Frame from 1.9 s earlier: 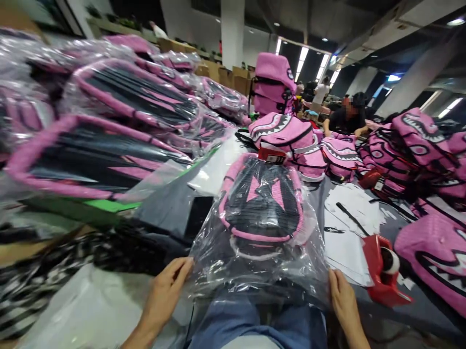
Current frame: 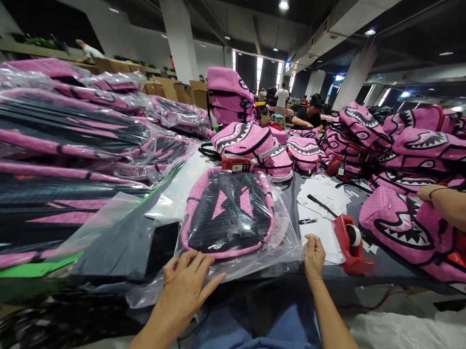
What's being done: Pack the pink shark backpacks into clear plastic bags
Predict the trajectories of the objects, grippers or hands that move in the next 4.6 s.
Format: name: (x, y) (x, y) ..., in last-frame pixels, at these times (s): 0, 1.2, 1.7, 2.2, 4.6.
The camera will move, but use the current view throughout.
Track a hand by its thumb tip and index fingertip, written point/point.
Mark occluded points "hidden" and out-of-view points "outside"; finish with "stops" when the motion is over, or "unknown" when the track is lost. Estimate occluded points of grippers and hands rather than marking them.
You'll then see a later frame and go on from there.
right hand: (310, 235)/(306, 238) (374, 252)/(372, 254) (367, 253)/(368, 262) (315, 260)/(312, 273) (306, 263)/(309, 277)

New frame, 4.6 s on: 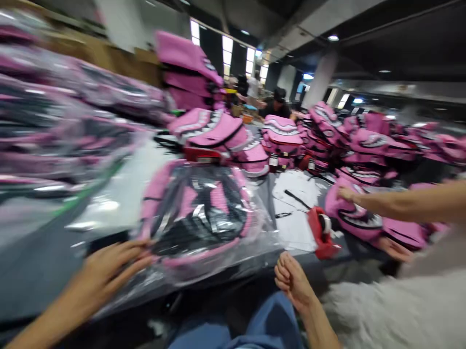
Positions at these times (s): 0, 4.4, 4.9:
pink shark backpack: (198, 213) outside outside
clear plastic bag: (198, 228) outside outside
pink shark backpack: (208, 133) (224, 227) (218, 218)
left hand: (155, 257)/(160, 253) (149, 242)/(158, 231) (157, 176)/(153, 182)

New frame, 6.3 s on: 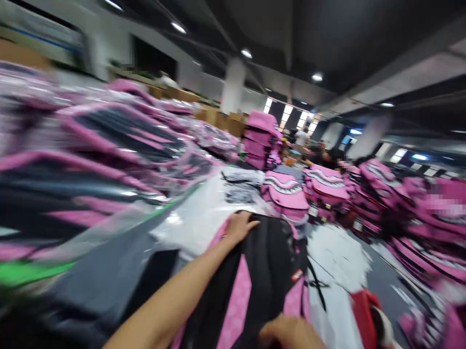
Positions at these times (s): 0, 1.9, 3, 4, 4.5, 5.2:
pink shark backpack: (255, 281) (246, 270) (240, 312) (246, 297) (235, 309) (238, 298)
left hand: (263, 219)/(255, 222) (245, 256)/(242, 267) (255, 231)/(253, 227) (266, 256)/(257, 256) (269, 248)/(265, 243) (260, 327)/(267, 324)

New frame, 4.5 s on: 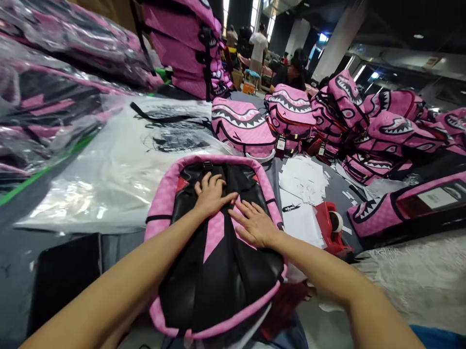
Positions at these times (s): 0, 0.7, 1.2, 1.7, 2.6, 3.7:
pink shark backpack: (217, 242) (216, 236) (226, 231) (229, 223) (232, 218) (232, 218)
left hand: (233, 192)/(228, 188) (238, 258)/(244, 252) (233, 243)/(240, 222) (247, 242)/(236, 210) (228, 214)/(231, 197) (131, 274)/(117, 265)
right hand: (233, 235)/(226, 218) (234, 232)/(226, 225) (225, 302)/(224, 289) (240, 204)/(232, 195) unknown

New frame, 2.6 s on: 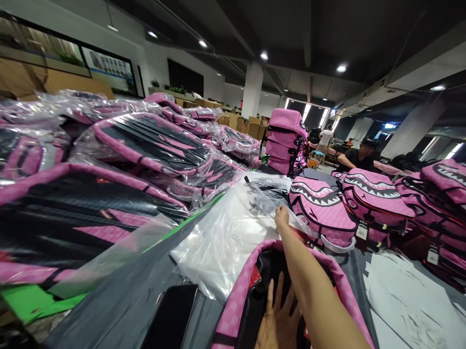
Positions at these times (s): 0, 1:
left hand: (297, 319)/(307, 294) outside

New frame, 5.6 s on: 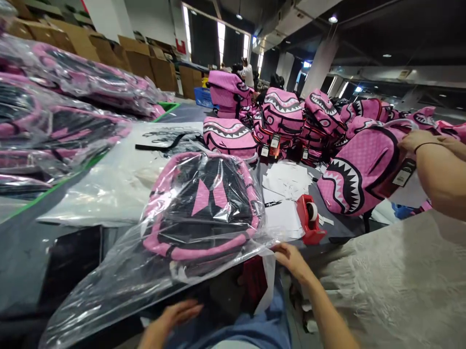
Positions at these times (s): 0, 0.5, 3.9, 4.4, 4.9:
clear plastic bag: (186, 233) (190, 235) (213, 260) (215, 252) (206, 241)
left hand: (182, 302)/(195, 293) (257, 275)/(260, 266) outside/(103, 348) outside/(75, 340) (82, 309)/(94, 313)
right hand: (271, 251)/(269, 248) (276, 278)/(268, 279) (286, 266)/(290, 278) (302, 266)/(303, 253) (290, 237)/(292, 242)

